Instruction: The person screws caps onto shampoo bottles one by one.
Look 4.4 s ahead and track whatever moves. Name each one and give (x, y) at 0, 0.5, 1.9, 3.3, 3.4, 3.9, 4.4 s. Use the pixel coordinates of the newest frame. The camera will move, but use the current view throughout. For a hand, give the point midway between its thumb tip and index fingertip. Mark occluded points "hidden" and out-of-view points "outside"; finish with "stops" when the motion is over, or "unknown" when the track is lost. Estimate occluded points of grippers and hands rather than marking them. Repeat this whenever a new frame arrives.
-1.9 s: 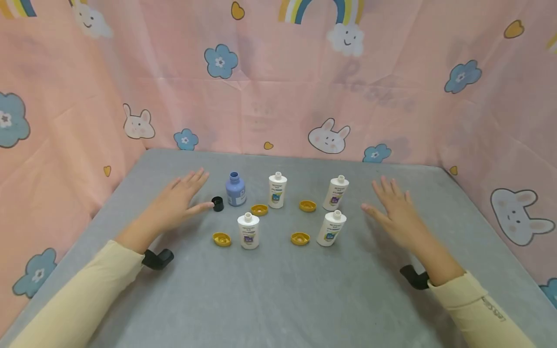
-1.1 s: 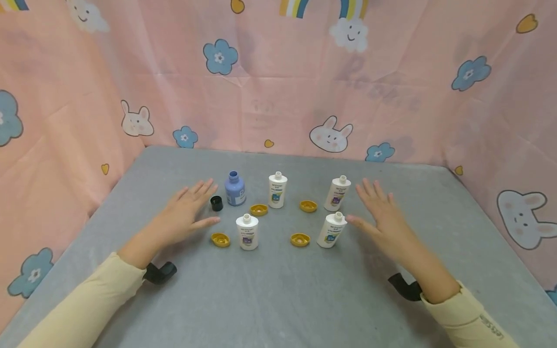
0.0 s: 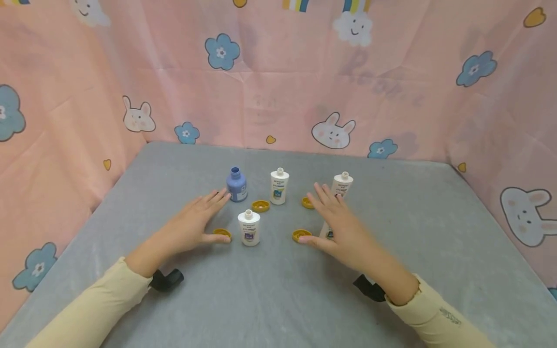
white shampoo bottle with purple label: (249, 228) (249, 228) (249, 228) (260, 221) (267, 215) (287, 204) (289, 207)
yellow oval bottle cap: (222, 235) (222, 235) (222, 235) (226, 221) (230, 211) (253, 188) (261, 184)
right hand: (311, 215) (308, 214) (272, 224) (267, 218) (273, 212) (293, 202) (295, 204)

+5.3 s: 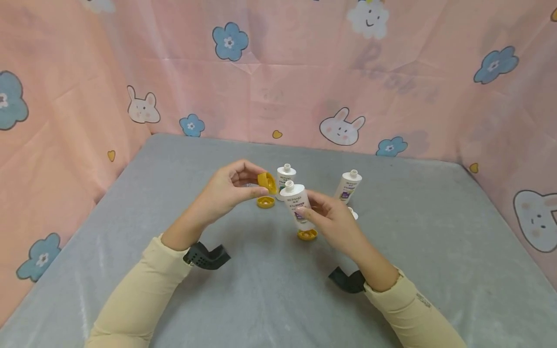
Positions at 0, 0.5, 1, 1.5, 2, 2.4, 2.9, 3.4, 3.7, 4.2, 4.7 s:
white shampoo bottle with purple label: (298, 206) (297, 211) (298, 216) stops
yellow oval bottle cap: (267, 183) (271, 186) (276, 192) (279, 199) (278, 202) (279, 197) stops
left hand: (275, 183) (280, 185) (285, 191) (286, 198) (287, 201) (284, 186) (289, 196) stops
right hand: (303, 201) (301, 208) (300, 212) (298, 215) (298, 216) (299, 211) stops

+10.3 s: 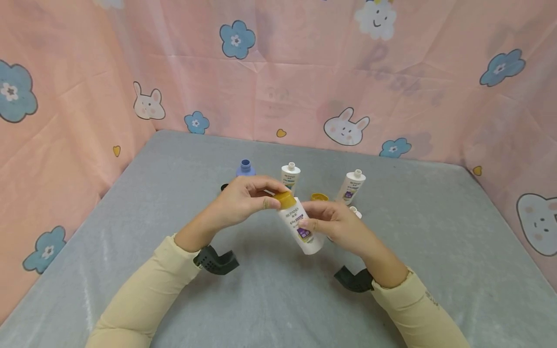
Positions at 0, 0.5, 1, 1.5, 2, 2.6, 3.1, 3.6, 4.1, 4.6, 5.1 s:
white shampoo bottle with purple label: (301, 225) (305, 215) (303, 216) (304, 217) (307, 214) (306, 216) (306, 218) (304, 222) (299, 220) (280, 213) (262, 219)
yellow oval bottle cap: (285, 200) (291, 189) (289, 189) (289, 191) (293, 188) (290, 192) (290, 194) (290, 196) (289, 194) (280, 191) (261, 200)
left hand: (292, 199) (295, 189) (297, 190) (297, 192) (298, 190) (297, 192) (298, 194) (299, 195) (297, 193) (288, 190) (270, 199)
right hand: (303, 218) (306, 208) (305, 209) (305, 210) (308, 209) (307, 212) (307, 213) (307, 216) (304, 214) (287, 208) (268, 214)

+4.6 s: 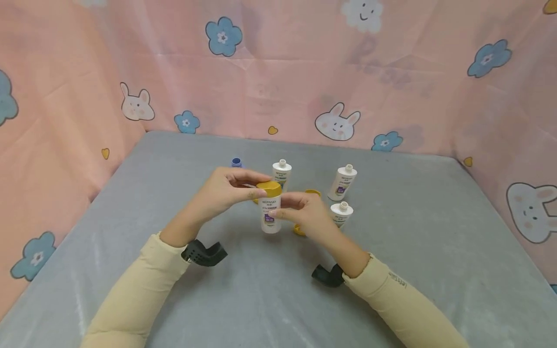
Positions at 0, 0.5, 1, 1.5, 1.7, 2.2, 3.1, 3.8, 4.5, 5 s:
white shampoo bottle with purple label: (271, 211) (253, 217) stops
yellow oval bottle cap: (270, 189) (251, 198) (250, 201) stops
yellow oval bottle cap: (299, 230) (299, 230) (299, 230) (299, 230) (299, 230) (299, 230) (299, 230) (306, 229) (311, 218) (315, 194)
left hand: (277, 187) (260, 197) (259, 200) (258, 205) (259, 206) (268, 197) (327, 220) (320, 228) (322, 218) (323, 196)
right hand: (277, 205) (259, 212) (258, 213) (265, 208) (279, 195) (320, 182) (354, 201) (345, 214) (348, 206) (343, 201)

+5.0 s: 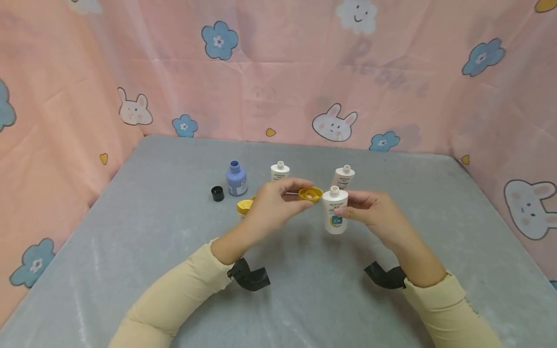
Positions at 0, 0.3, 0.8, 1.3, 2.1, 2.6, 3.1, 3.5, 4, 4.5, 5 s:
white shampoo bottle with teal label: (335, 211) (335, 216) (337, 214) (336, 219) (333, 224) stops
yellow oval bottle cap: (310, 194) (307, 196) (307, 197) (309, 197) (312, 203) (310, 205) (313, 209) (314, 205) stops
left hand: (320, 197) (319, 198) (314, 199) (318, 197) (320, 201) (319, 203) (322, 208) (322, 199) stops
right hand: (340, 201) (340, 206) (339, 204) (336, 208) (330, 215) (328, 217) (328, 219) (330, 215) stops

